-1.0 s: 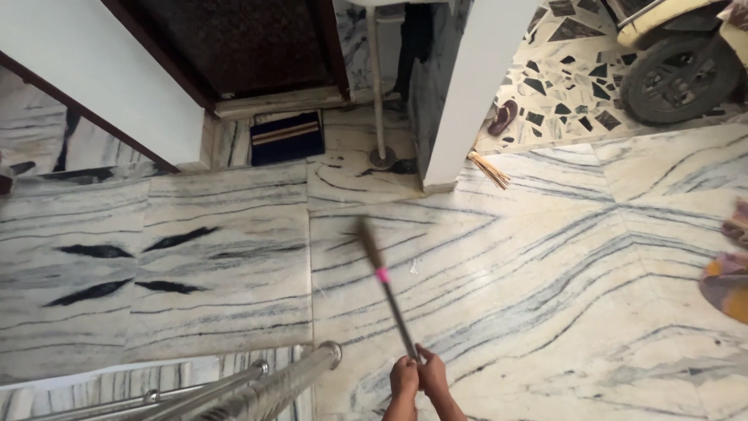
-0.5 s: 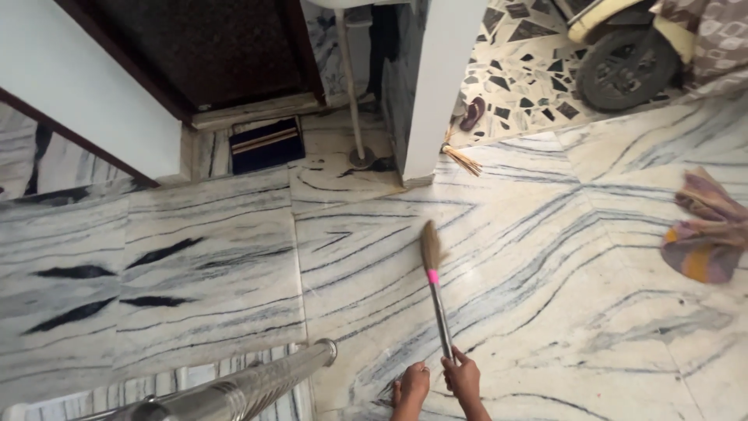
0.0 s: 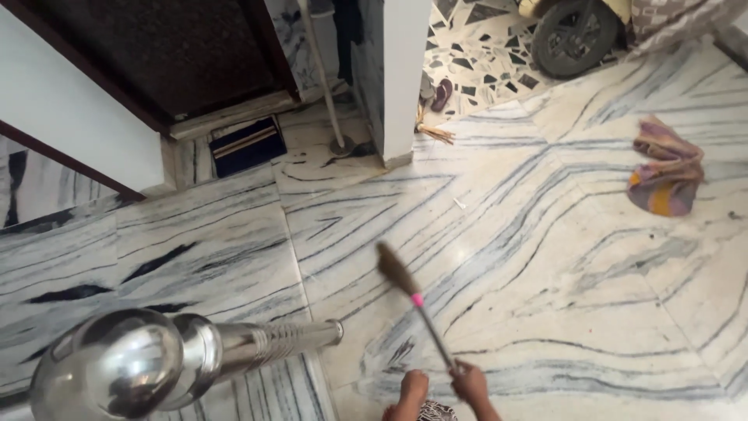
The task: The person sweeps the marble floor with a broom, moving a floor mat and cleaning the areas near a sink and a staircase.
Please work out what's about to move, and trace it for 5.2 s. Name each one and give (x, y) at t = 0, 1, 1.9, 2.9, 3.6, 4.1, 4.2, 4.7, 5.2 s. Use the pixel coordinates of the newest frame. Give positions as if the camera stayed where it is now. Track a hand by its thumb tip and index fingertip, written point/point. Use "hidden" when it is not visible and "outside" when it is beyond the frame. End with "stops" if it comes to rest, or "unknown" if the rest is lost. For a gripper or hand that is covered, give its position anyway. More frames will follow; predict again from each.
grass broom with metal handle and pink collar: (420, 306) (493, 348) (502, 363) (498, 257) (451, 201) (456, 232) (475, 233) (535, 188) (559, 189)
left hand: (427, 369)/(425, 373) outside outside (453, 318)/(453, 322) (448, 275)/(452, 279) (488, 269)/(488, 271) (499, 267)/(500, 271) (531, 249)/(537, 255) (521, 240)/(522, 250)
right hand: (443, 365)/(450, 354) outside/(530, 411) outside (506, 312)/(512, 305) (472, 240)/(472, 238) (498, 275)/(494, 270) (510, 277)/(508, 270) (544, 252)/(547, 248) (518, 251)/(528, 249)

